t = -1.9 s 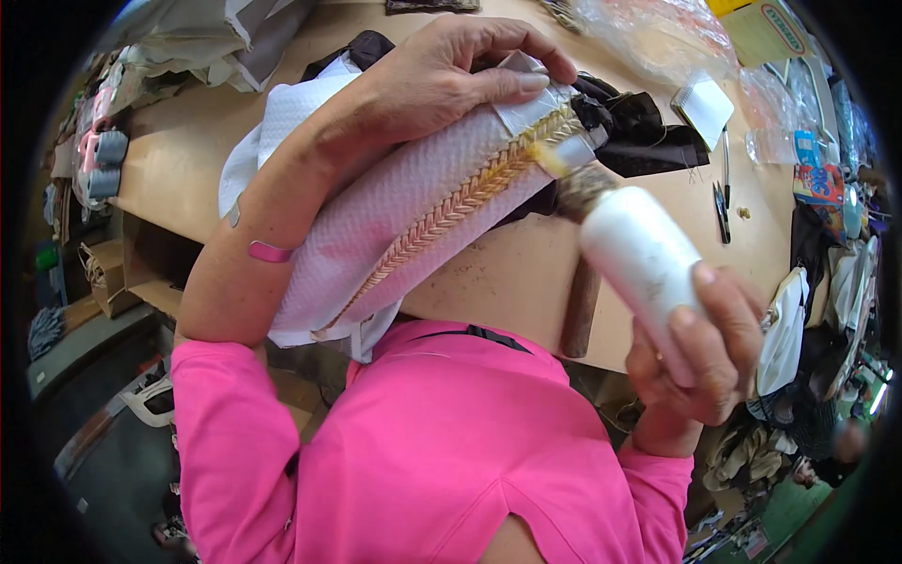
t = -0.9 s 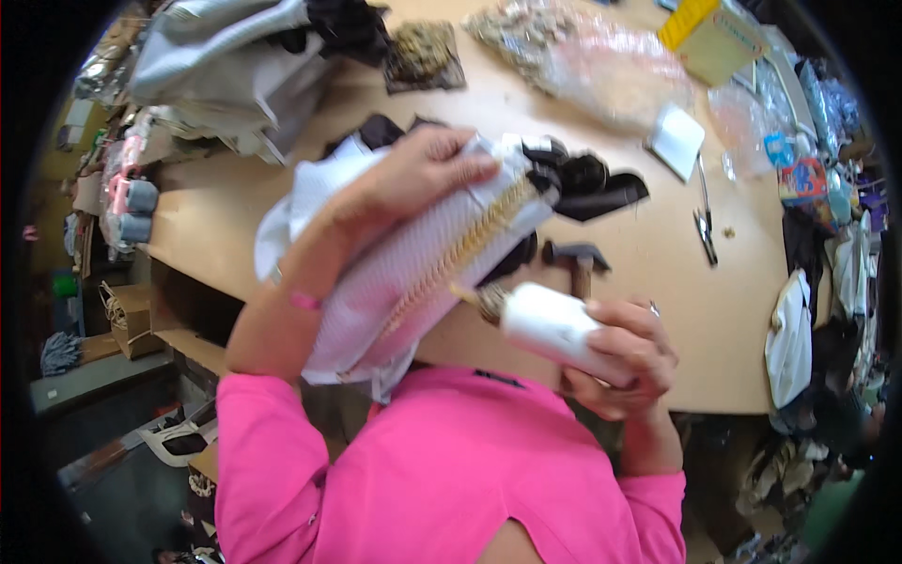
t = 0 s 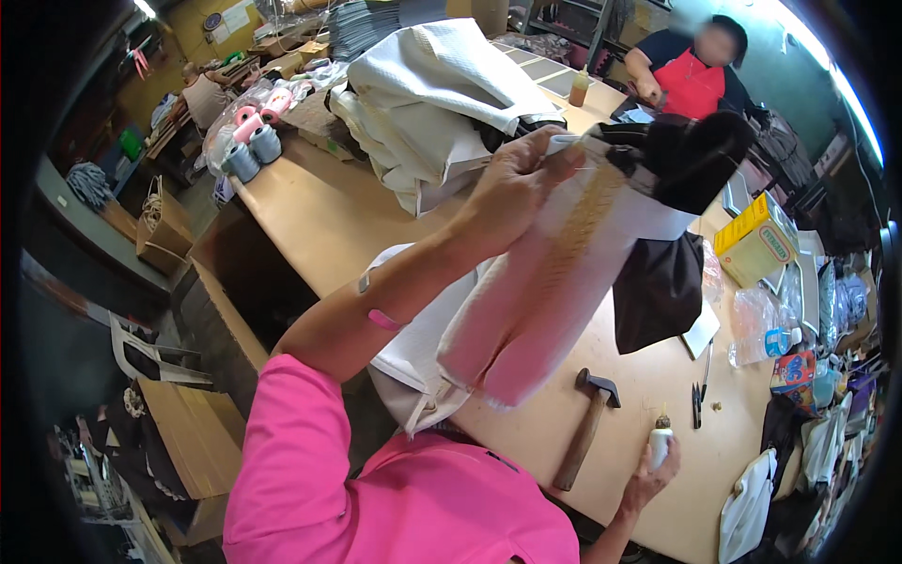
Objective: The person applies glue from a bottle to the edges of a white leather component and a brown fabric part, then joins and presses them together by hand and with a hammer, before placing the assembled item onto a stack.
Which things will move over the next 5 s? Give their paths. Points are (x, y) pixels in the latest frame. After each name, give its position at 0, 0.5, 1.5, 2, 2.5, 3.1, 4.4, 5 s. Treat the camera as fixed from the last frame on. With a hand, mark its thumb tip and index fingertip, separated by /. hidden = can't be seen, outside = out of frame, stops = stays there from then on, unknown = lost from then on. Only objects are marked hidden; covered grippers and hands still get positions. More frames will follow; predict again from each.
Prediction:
white leather bag with braided trim and brown lining: (578, 254) (603, 196) (407, 48) (405, 64) (419, 87) (438, 90) (489, 111) (489, 111)
white leather bag with braided trim and brown lining: (416, 345) (416, 345) (416, 345) (416, 345) (416, 345) (437, 281) (497, 323) (489, 336)
left hand: (581, 148)/(594, 147) (546, 41)/(562, 39) (356, 51)/(360, 45) (385, 53)/(382, 38) (383, 58)/(386, 41) (366, 53)/(386, 37) (463, 265)/(462, 243) (535, 307)/(548, 306)
right hand: (646, 448)/(667, 438) (624, 349)/(602, 323) (426, 45)/(460, 29) (394, 68)/(436, 49) (416, 105)/(452, 77) (496, 298)/(514, 264) (556, 344)/(577, 322) (574, 333)/(590, 317)

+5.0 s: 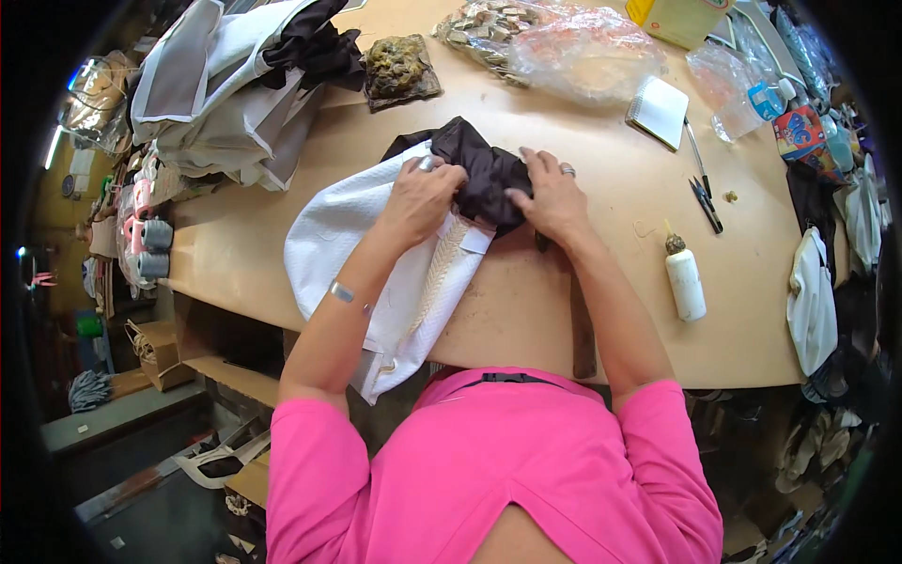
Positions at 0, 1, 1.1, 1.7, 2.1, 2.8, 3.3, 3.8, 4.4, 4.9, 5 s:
white leather bag with braided trim and brown lining: (402, 261) (389, 279) (390, 283) (382, 291) (380, 282) (387, 290) (396, 313) (399, 327) stops
white glue bottle: (684, 282) (684, 282) (684, 282) (684, 282) (684, 282) (683, 276) (501, 266) (539, 294) (597, 288) (539, 302) (545, 306)
left hand: (445, 191)/(459, 182) (398, 230)/(403, 217) (395, 229)/(399, 219) (426, 232)/(428, 230) (455, 254)/(448, 228) (451, 208)/(450, 194) (459, 230)/(463, 220) (480, 311)/(474, 277) (465, 286)/(459, 291) (468, 273)/(459, 282) (468, 272)/(459, 282)
right hand: (513, 191)/(523, 161) (460, 226)/(429, 204) (444, 248)/(424, 241) (476, 231)/(460, 221) (457, 167)/(458, 168) (667, 296)/(685, 269) (500, 299)/(505, 248) (536, 329)/(539, 272) (605, 332)/(624, 263) (570, 332)/(560, 300) (571, 330)/(556, 307)

